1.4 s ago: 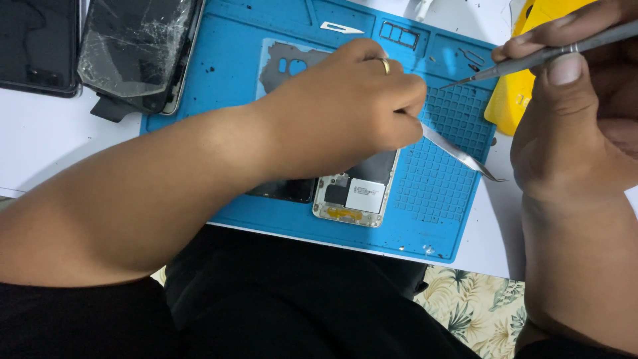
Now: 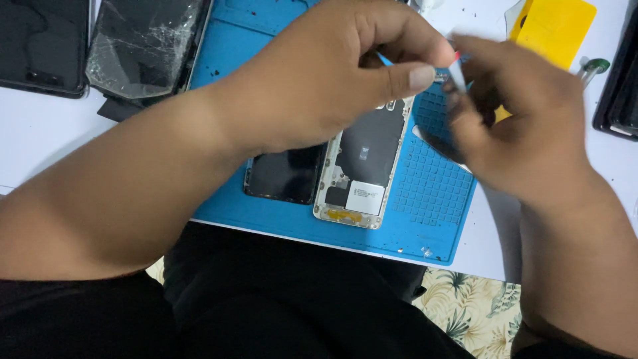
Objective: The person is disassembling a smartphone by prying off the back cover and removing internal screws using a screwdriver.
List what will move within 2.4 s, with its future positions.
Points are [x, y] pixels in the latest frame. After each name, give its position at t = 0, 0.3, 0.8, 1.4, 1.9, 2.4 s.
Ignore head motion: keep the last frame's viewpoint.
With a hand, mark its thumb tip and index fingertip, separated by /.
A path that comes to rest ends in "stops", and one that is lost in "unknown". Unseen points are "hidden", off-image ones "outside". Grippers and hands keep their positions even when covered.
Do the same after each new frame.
silver precision screwdriver with red cap: [459, 78] [444, 107] hidden hidden [425, 92] [425, 92]
small gray metal phone part: [440, 77] [425, 76] [427, 92] [428, 105] [432, 100] [415, 119]
left hand: [433, 72]/[452, 56] [415, 64]/[446, 64] [422, 83]/[445, 104] [415, 103]/[403, 128] [305, 78]/[275, 84] [386, 130]/[349, 137]
right hand: [456, 89]/[446, 49] [454, 118]/[438, 95] [427, 100]/[445, 75] [424, 115]/[447, 89] [429, 110]/[454, 90] [406, 141]/[430, 108]

